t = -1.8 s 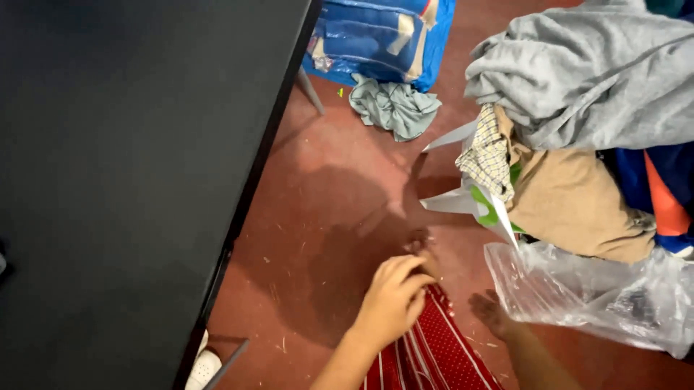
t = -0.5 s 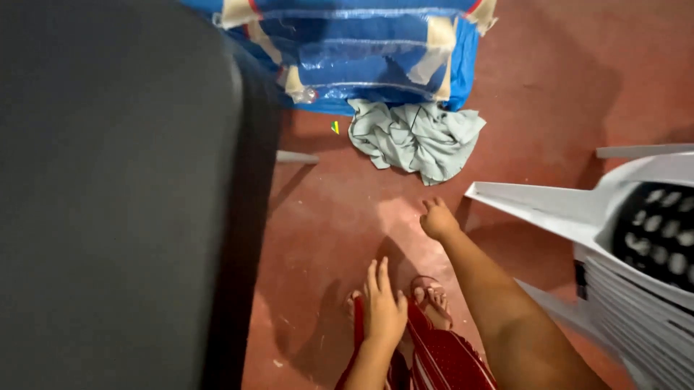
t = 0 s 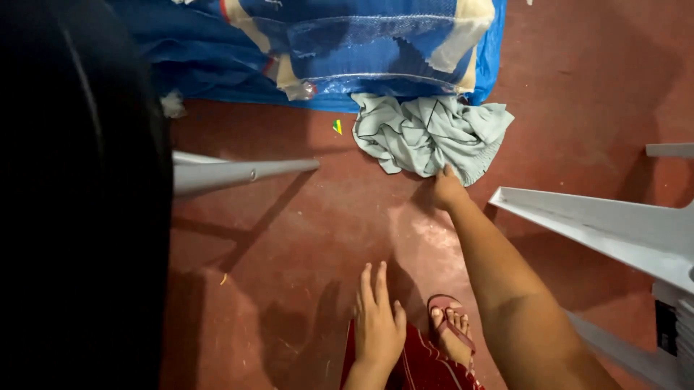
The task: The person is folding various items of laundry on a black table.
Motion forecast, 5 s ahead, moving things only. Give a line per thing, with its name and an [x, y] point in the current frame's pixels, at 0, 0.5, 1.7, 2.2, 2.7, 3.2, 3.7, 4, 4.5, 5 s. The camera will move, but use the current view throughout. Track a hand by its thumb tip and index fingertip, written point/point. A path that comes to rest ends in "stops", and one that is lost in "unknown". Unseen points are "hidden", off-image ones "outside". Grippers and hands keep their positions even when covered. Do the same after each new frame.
pale green long-sleeved top: [432, 134] [406, 212] outside outside outside outside outside outside outside outside
white plastic chair piled with clothes: [651, 260] [651, 260] outside outside outside outside outside outside outside outside
left hand: [395, 302]/[382, 263] [394, 304]/[364, 291] outside outside outside outside outside outside outside unknown
right hand: [436, 193]/[439, 177] [423, 313]/[402, 304] outside outside outside outside outside outside outside outside

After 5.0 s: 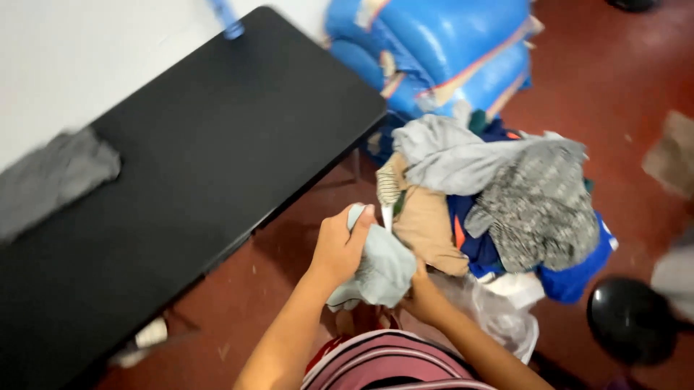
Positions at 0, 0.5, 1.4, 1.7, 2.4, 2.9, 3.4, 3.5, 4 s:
pale green long-sleeved top: [377, 269] [278, 275] [176, 133] [229, 148] [248, 152] [224, 170] [210, 171] [207, 171] [221, 164]
left hand: [369, 211]/[358, 239] [148, 261]/[193, 252] outside/[32, 177] [161, 168]/[144, 163] [285, 209]/[251, 191] [173, 227]/[135, 214] [206, 221]/[186, 203] [192, 219]/[185, 197] [180, 161]/[185, 137]
right hand: [398, 289]/[400, 245] [356, 269]/[354, 250] [260, 9]/[263, 7] [271, 72]/[278, 46] [302, 172]/[290, 153] [269, 151]/[268, 147] [268, 187]/[258, 178] [262, 190]/[253, 182] [248, 146]/[233, 134]

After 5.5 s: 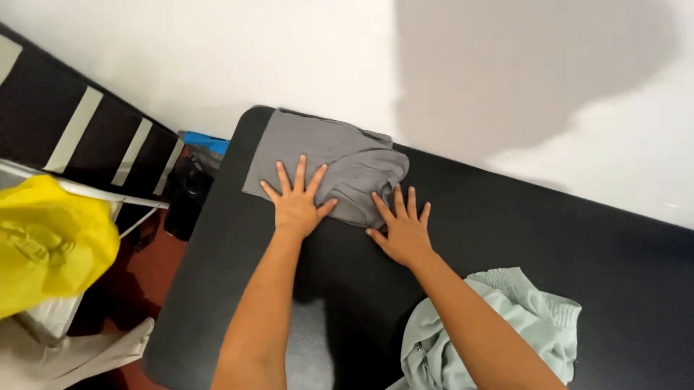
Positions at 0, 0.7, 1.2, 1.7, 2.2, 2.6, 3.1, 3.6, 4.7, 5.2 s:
pale green long-sleeved top: [499, 330] [495, 366] outside outside outside outside outside outside [510, 365] [515, 380]
folded dark gray garment: [325, 168] [360, 245] stops
left hand: [336, 205]/[326, 169] outside outside outside [383, 377]/[395, 360] [403, 382]/[393, 358] outside/[492, 380] [489, 369]/[488, 300] [344, 344]/[321, 318] [370, 332]/[362, 309]
right hand: [371, 232]/[376, 195] [523, 367]/[542, 342] outside outside outside outside outside outside outside outside

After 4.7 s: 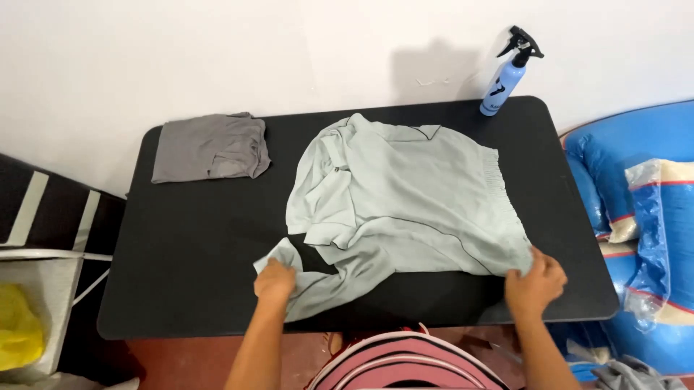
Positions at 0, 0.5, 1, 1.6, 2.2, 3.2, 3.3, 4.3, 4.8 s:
pale green long-sleeved top: [401, 206] [399, 208] [393, 230] [384, 223] [378, 219] [393, 223] [393, 225] [398, 238] [394, 242]
left hand: [294, 264]/[270, 254] [298, 234]/[288, 222] [304, 206]/[288, 196] [277, 169]/[248, 139] [317, 252]/[297, 230] [313, 303]/[306, 285] [309, 309]/[303, 293] [315, 304]/[315, 289] [287, 305]/[304, 280]
right hand: [520, 272]/[537, 247] [379, 271]/[357, 253] [350, 290]/[334, 287] [433, 211]/[443, 186] [428, 274]/[433, 250] [479, 301]/[476, 288] [480, 301]/[478, 290] [481, 311]/[476, 307] [489, 297]/[481, 304]

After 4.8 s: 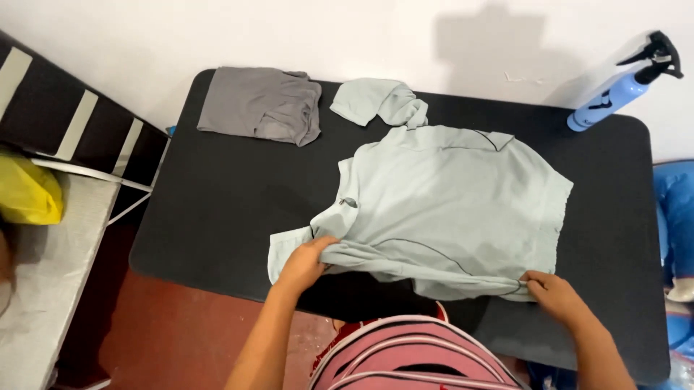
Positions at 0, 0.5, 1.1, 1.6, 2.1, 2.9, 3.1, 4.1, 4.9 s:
pale green long-sleeved top: [439, 211] [428, 185] [430, 177] [429, 193] [428, 218] [422, 205] [423, 205] [444, 227] [446, 236]
left hand: [320, 261]/[339, 238] [329, 206]/[322, 202] [351, 186]/[359, 172] [359, 234]/[360, 223] [363, 258]/[363, 239] [362, 259]/[357, 235] [363, 260]/[359, 226] [367, 248]/[377, 219] [353, 266]/[359, 260]
right hand: [533, 282]/[520, 287] [513, 218]/[506, 220] [513, 218]/[512, 202] [494, 254]/[490, 243] [478, 259]/[477, 247] [306, 228]/[300, 214] [324, 189]/[317, 170] [526, 254]/[514, 222] [551, 256]/[553, 237]

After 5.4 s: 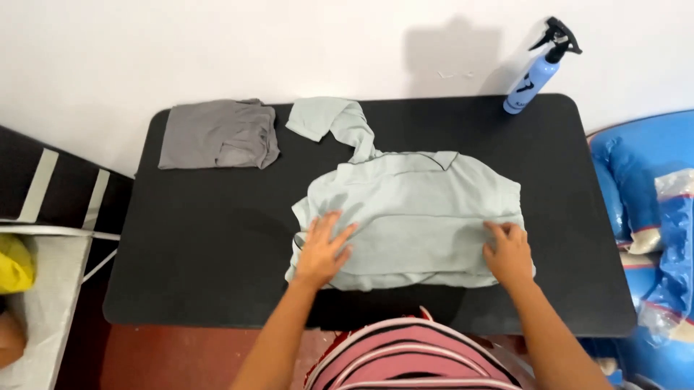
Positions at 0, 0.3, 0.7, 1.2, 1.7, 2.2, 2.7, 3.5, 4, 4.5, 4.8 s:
pale green long-sleeved top: [410, 222] [407, 213] [379, 217] [379, 216] [375, 215] [385, 234] [395, 221] [386, 203] [365, 200] [369, 218] [371, 217]
left hand: [349, 246]/[354, 229] [348, 250]/[347, 221] [311, 171]/[302, 153] [322, 155]/[320, 150] [313, 190]/[313, 177] [332, 246]/[331, 233] [345, 237]/[343, 226] [337, 221]/[339, 216] [324, 232]/[323, 225] [340, 245]/[348, 214] [347, 253]/[355, 232]
right hand: [490, 246]/[490, 224] [483, 249]/[483, 227] [461, 179]/[462, 166] [438, 173]/[439, 163] [461, 207]/[459, 196] [416, 215]/[413, 208] [348, 178]/[341, 164] [371, 168]/[378, 161] [447, 186]/[445, 183] [405, 216]/[402, 198] [444, 197]/[452, 180]

